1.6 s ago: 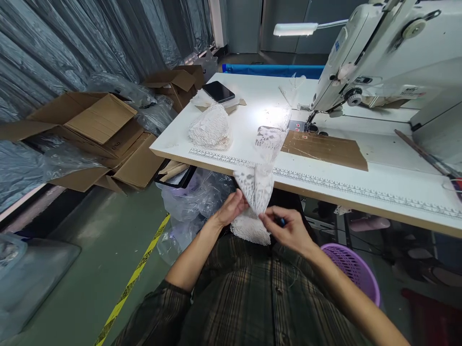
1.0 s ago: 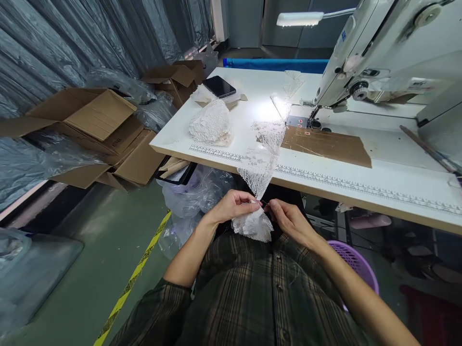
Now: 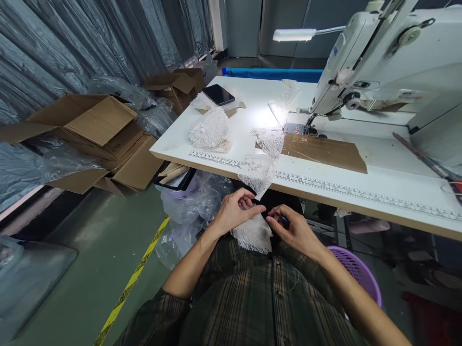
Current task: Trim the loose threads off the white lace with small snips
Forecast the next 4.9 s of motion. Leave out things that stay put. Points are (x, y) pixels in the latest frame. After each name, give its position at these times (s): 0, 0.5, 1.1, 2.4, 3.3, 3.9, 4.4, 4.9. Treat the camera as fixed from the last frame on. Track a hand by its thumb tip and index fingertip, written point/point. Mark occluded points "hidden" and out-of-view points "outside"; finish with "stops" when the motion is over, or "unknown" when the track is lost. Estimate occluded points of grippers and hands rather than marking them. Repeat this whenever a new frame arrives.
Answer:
small blue thread snips: (282, 220) (287, 215) (268, 217) (273, 223) (276, 238) hidden hidden hidden
chain of white lace pieces: (265, 157) (275, 153) (266, 161) (267, 157) (271, 153) stops
left hand: (264, 209)/(255, 200) (278, 240)/(269, 229) (262, 219)/(262, 218) (258, 217)/(260, 213) (265, 211)/(263, 203) (262, 207)/(259, 211) stops
right hand: (268, 221)/(271, 222) (273, 211)/(272, 211) (272, 215)/(270, 228) (260, 227)/(267, 227) (263, 242)/(262, 244) (264, 208)/(264, 214) (262, 205)/(270, 221) (261, 206)/(268, 219)

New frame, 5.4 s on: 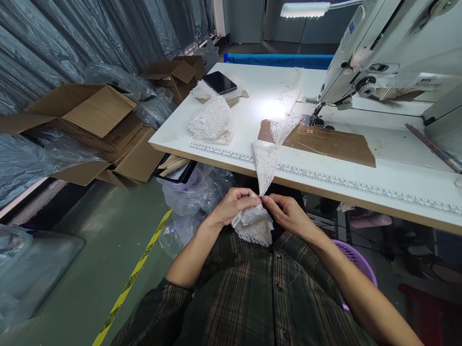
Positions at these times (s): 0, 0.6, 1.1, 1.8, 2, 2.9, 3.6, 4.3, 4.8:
small blue thread snips: hidden (280, 210) (277, 216) (268, 205) (270, 208) (278, 217) (291, 215) hidden hidden
chain of white lace pieces: (271, 144) (273, 142) (267, 160) (275, 148) (276, 148) (278, 146) (286, 142) (277, 148) (276, 148)
small stack of white lace: (253, 224) (255, 227) (252, 229) (255, 226) (254, 226) (254, 227) (259, 214) (258, 225) (255, 224)
left hand: (264, 202)/(258, 207) (260, 215)/(260, 202) (246, 196)/(265, 187) (265, 206)/(263, 207) (264, 205)/(263, 209) (263, 204)/(260, 194) (276, 244)/(269, 228) (266, 210)/(264, 213) (264, 208)/(260, 215)
right hand: (263, 200)/(267, 215) (264, 210)/(267, 209) (256, 215)/(261, 225) (274, 201)/(267, 215) (264, 199)/(264, 213) (266, 220)/(273, 224) (273, 213)/(275, 222) (269, 205)/(273, 222) (263, 205)/(271, 221)

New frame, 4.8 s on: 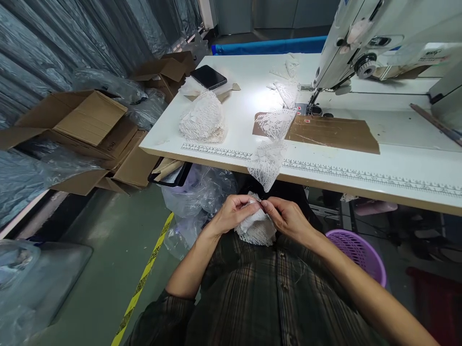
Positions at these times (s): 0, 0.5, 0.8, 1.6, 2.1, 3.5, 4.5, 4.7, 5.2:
small blue thread snips: hidden (286, 206) (285, 202) (274, 203) (267, 204) (285, 226) hidden hidden (287, 209)
left hand: (263, 207)/(260, 214) (264, 215)/(263, 200) (255, 200)/(262, 193) (266, 210)/(264, 212) (264, 206)/(262, 211) (270, 221)/(270, 216) (264, 215)/(261, 218) (265, 215)/(263, 218) (261, 212)/(256, 189)
right hand: (263, 204)/(272, 219) (267, 207)/(271, 203) (266, 201)/(268, 208) (274, 205)/(274, 221) (267, 205)/(272, 219) (271, 227)/(268, 230) (263, 210)/(271, 224) (267, 207)/(269, 222) (270, 213)/(274, 207)

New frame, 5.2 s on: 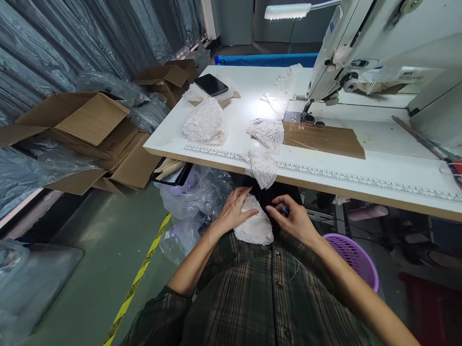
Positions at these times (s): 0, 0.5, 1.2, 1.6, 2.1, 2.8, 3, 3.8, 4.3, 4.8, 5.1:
small blue thread snips: (282, 209) (286, 199) (262, 220) (272, 199) (267, 198) (282, 200) (283, 200) (276, 200) (272, 209) (266, 211) (262, 217)
left hand: (258, 212)/(253, 190) (245, 188)/(247, 180) (245, 188)/(245, 190) (260, 189)/(258, 191) (261, 191)/(259, 191) (259, 211)/(261, 196) (260, 210)/(261, 196) (261, 211)/(264, 200) (260, 208)/(262, 195) (255, 191)/(254, 188) (258, 198)/(257, 192)
right hand: (266, 212)/(270, 207) (271, 195)/(271, 194) (255, 223)/(251, 216) (260, 203)/(258, 198) (256, 199)/(256, 199) (271, 199)/(267, 202) (271, 200)/(267, 202) (276, 202)/(267, 206) (259, 212)/(259, 208) (253, 213)/(253, 217) (250, 221)/(252, 226)

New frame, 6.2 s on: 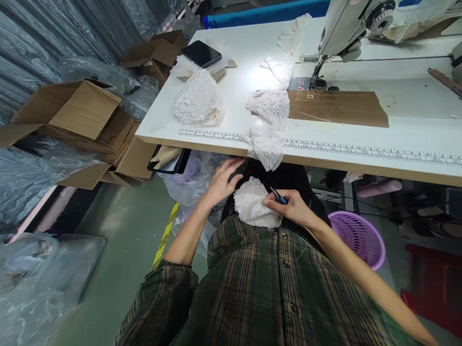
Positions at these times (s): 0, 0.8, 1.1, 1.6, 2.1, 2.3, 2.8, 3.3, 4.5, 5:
small blue thread snips: (279, 197) (285, 188) (287, 191) (283, 193) (286, 191) (286, 193) (283, 191) (295, 187) (285, 188) (283, 197)
left hand: (243, 178)/(245, 165) (269, 198)/(268, 179) (270, 196)/(269, 179) (273, 196)/(269, 180) (274, 194)/(269, 180) (273, 194)/(268, 180) (273, 196)/(269, 179) (272, 195)/(267, 176) (275, 197)/(271, 179) (267, 188)/(261, 175)
right hand: (263, 205)/(264, 208) (271, 190)/(269, 196) (273, 193)/(267, 191) (273, 197)/(273, 198) (277, 195)/(276, 195) (275, 195)/(271, 192) (276, 195)/(277, 196) (280, 191)/(276, 189) (274, 192)/(276, 195) (267, 203)/(273, 205)

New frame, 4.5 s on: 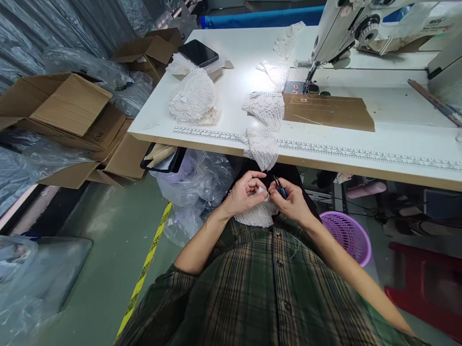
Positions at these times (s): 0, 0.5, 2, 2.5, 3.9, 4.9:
left hand: (270, 197)/(266, 179) (263, 188)/(257, 175) (266, 194)/(262, 176) (265, 194)/(263, 176) (265, 192)/(260, 170) (266, 193)/(260, 172)
right hand: (269, 192)/(271, 195) (262, 203)/(268, 204) (264, 190)/(265, 194) (267, 189)/(267, 194) (273, 191)/(271, 190) (272, 191)/(270, 188)

